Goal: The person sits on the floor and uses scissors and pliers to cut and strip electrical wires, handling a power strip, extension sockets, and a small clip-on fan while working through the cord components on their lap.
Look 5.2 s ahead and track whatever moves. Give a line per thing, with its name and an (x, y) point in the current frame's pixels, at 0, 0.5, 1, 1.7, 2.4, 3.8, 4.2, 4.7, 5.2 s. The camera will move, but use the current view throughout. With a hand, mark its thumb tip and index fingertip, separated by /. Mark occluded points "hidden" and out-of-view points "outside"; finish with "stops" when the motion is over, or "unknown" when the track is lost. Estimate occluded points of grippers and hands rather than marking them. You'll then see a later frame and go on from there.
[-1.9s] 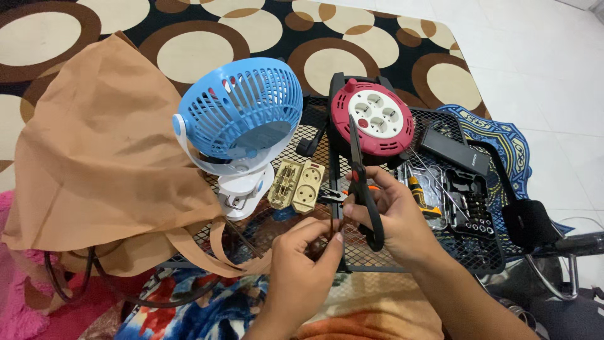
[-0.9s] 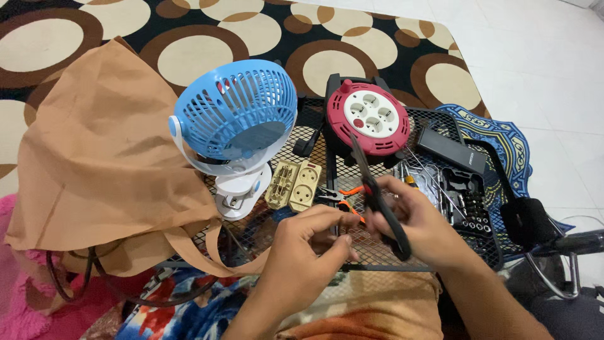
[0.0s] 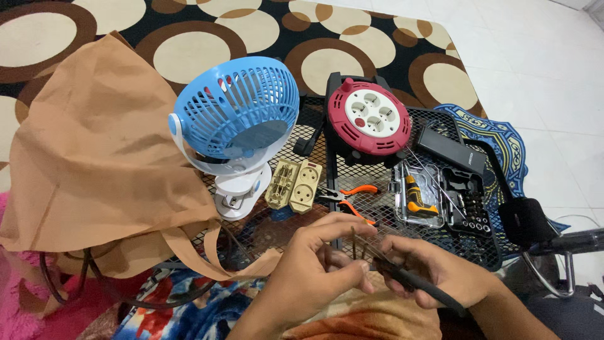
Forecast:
black-handled scissors: (398, 274) (398, 277) (400, 275) (404, 278) (401, 281) (384, 237) (370, 235) stops
dark electrical cable with exposed wires: (357, 251) (359, 253) (360, 252) (362, 255) (364, 258) (341, 214) stops
left hand: (364, 268)/(376, 235) (365, 272)/(378, 236) (369, 268)/(378, 233) (367, 271)/(378, 232) (369, 278)/(366, 221) (347, 216)/(353, 204) (346, 217)/(352, 209) stops
right hand: (416, 300)/(374, 265) (412, 304)/(370, 266) (410, 302)/(371, 267) (414, 305)/(378, 272) (414, 306)/(379, 274) (420, 248)/(346, 239) (400, 254)/(342, 228) (396, 253)/(349, 239) (399, 256)/(343, 231)

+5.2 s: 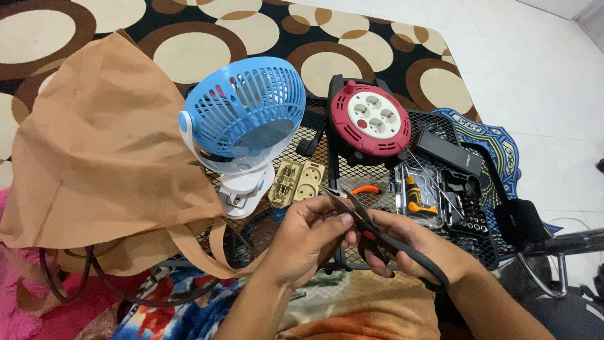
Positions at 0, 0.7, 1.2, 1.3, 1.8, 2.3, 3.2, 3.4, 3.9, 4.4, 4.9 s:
black-handled scissors: (376, 237) (376, 241) (380, 242) (388, 247) (344, 217) (352, 213) (352, 213) (352, 213) (352, 213) (350, 219) (381, 270)
dark electrical cable with exposed wires: (344, 214) (346, 220) (344, 216) (330, 208) (318, 211) (352, 232) (357, 238) (358, 237) (344, 230) (340, 230) (328, 219)
left hand: (346, 218)/(353, 209) (349, 224)/(354, 217) (347, 220)/(353, 214) (330, 210)/(334, 200) (319, 214)/(322, 205) (354, 238)/(348, 227) (361, 244)/(363, 238) (359, 246)/(364, 239) (354, 240)/(354, 246) (348, 237)/(346, 240) (336, 225)/(338, 223)
right hand: (402, 255)/(344, 231) (401, 259)/(352, 245) (406, 267)/(348, 235) (406, 274)/(359, 235) (353, 241)/(356, 207) (364, 243)/(363, 227) (372, 239)/(376, 237) (371, 236)/(377, 239) (359, 235)/(358, 202) (363, 249)/(356, 206) (397, 299)/(376, 272)

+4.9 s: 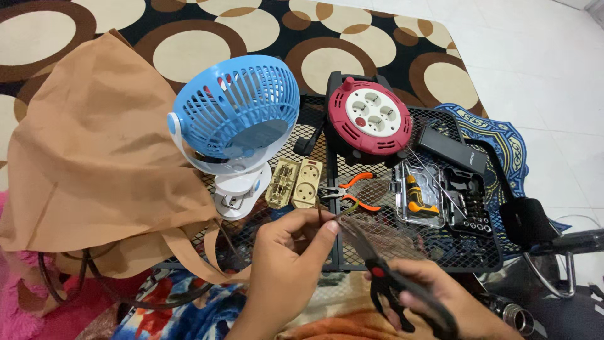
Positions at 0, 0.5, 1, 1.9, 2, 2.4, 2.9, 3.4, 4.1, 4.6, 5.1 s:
black-handled scissors: (380, 272) (382, 271) (380, 270) (379, 271) (379, 271) (376, 271) (392, 270) (359, 190) stops
dark electrical cable with exposed wires: (327, 219) (325, 218) (323, 217) (322, 218) (322, 218) (316, 217) (286, 209) (317, 221) (347, 222) (349, 225) (330, 208)
left hand: (334, 226)/(337, 223) (333, 229)/(335, 222) (331, 226)/(334, 218) (330, 228)/(331, 217) (332, 228)/(331, 219) (325, 227)/(327, 220) (294, 213)/(294, 211) (325, 228)/(324, 229) (357, 229)/(352, 225) (355, 235)/(350, 233) (328, 217)/(326, 220)
right hand: (398, 300)/(377, 272) (393, 302)/(379, 267) (392, 299)/(375, 269) (384, 296)/(373, 271) (384, 296)/(372, 267) (381, 294)/(372, 272) (397, 286)/(384, 251) (369, 210)/(369, 183) (364, 232)/(364, 222) (365, 237)/(368, 231) (371, 201)/(364, 192)

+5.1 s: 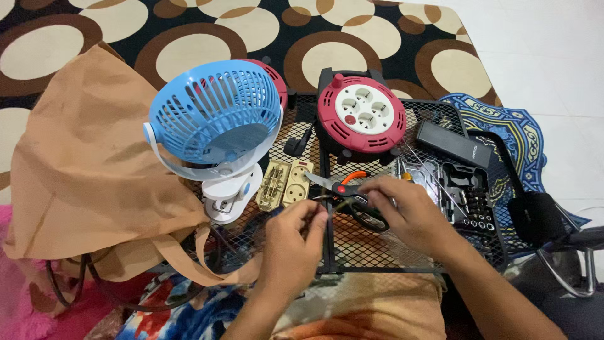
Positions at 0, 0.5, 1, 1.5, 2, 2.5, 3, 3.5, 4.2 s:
black-handled scissors: (347, 193) (345, 210) (330, 230) stops
orange-handled pliers: (351, 179) (351, 179) (343, 191) (357, 184) (329, 211) (330, 210) (336, 214) (381, 205) (375, 236)
dark electrical cable with exposed wires: (327, 208) (308, 199) (320, 200) (320, 199) (316, 199) (318, 199) (319, 199) (300, 210) (322, 208)
left hand: (324, 217)/(323, 220) (315, 202)/(318, 203) (322, 207)/(329, 206) (322, 204)/(328, 205) (319, 203)/(326, 205) (321, 204)/(327, 208) (319, 206)/(329, 202) (310, 213)/(319, 202) (332, 207)/(332, 214)
right hand: (368, 199)/(362, 191) (365, 245)/(368, 199) (366, 208)/(350, 178) (368, 192)/(364, 175) (345, 221)/(344, 206) (346, 219)/(347, 206) (356, 201)/(355, 207) (395, 200)/(389, 205) (389, 237)/(381, 235)

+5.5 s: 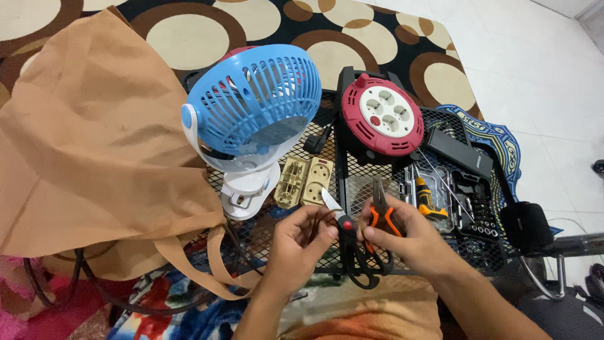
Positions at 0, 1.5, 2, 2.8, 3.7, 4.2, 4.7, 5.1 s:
orange-handled pliers: (381, 215) (461, 186) (443, 173) (367, 202) (376, 214) stops
dark electrical cable with exposed wires: (327, 219) (335, 217) (333, 213) (344, 206) (352, 215) stops
left hand: (333, 227)/(336, 218) (340, 222)/(344, 217) (334, 217)/(337, 213) (346, 210)/(350, 201) (358, 218)/(354, 218) (355, 217)/(352, 219) (362, 226)/(359, 222) (357, 219)/(353, 220)
right hand: (366, 233)/(363, 217) (438, 195)/(445, 180) (429, 178)/(433, 174) (366, 211)/(368, 187) (365, 211)/(367, 199) (365, 214)/(360, 196) (367, 217)/(362, 211) (383, 171)/(380, 173)

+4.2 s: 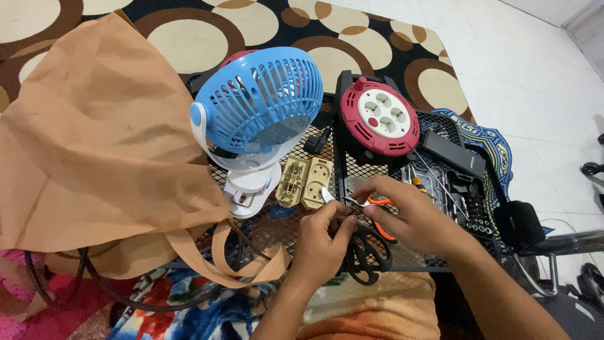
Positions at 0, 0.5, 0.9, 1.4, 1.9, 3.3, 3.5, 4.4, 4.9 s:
dark electrical cable with exposed wires: (351, 213) (356, 217) (353, 214) (341, 205) (332, 200) stops
left hand: (354, 217)/(351, 219) (361, 226)/(358, 222) (355, 219)/(352, 220) (343, 211)/(345, 212) (334, 203)/(335, 210) (338, 209)/(338, 220) (338, 206)/(338, 219) (339, 204)/(339, 207) (338, 205)/(338, 213)
right hand: (364, 213)/(358, 195) (366, 216)/(360, 211) (381, 171)/(378, 173) (394, 230)/(395, 234) (384, 261)/(388, 244) (351, 184)/(349, 199) (367, 191)/(362, 193) (354, 263)/(359, 220) (358, 255)/(358, 222)

